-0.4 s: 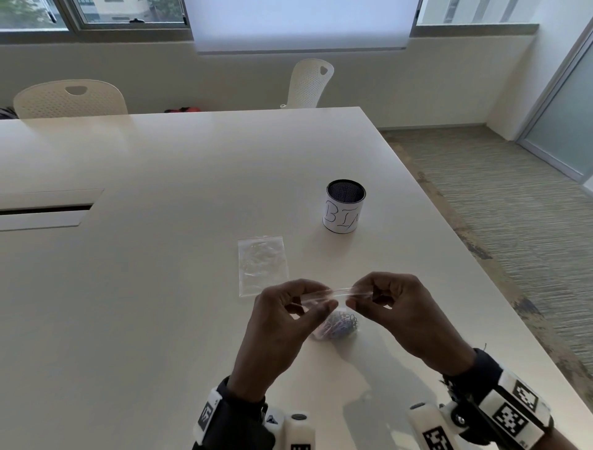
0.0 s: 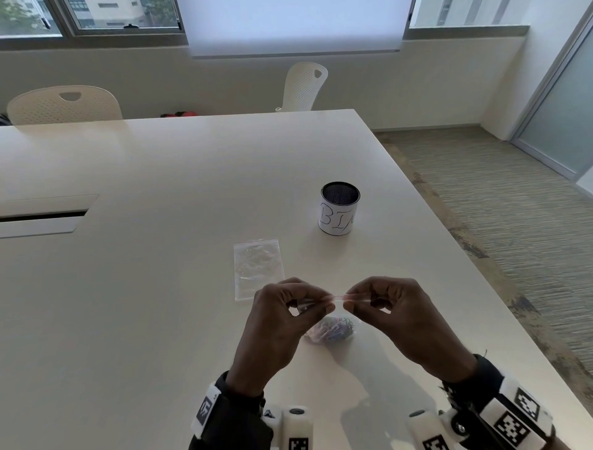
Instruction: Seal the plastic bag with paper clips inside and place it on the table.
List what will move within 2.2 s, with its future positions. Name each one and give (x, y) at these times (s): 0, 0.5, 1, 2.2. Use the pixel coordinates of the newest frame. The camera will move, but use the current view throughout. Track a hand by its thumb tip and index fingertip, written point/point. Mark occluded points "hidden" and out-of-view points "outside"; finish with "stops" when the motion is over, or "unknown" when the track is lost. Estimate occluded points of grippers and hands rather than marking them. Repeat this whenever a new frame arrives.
clear plastic bag of paper clips: (332, 321) (334, 325) (340, 324) (345, 310)
left hand: (332, 307)/(333, 301) (333, 313)/(337, 303) (332, 307)/(336, 310) (342, 292)/(332, 294)
right hand: (348, 306)/(348, 306) (351, 309)/(353, 313) (357, 303)/(358, 308) (332, 338)/(325, 297)

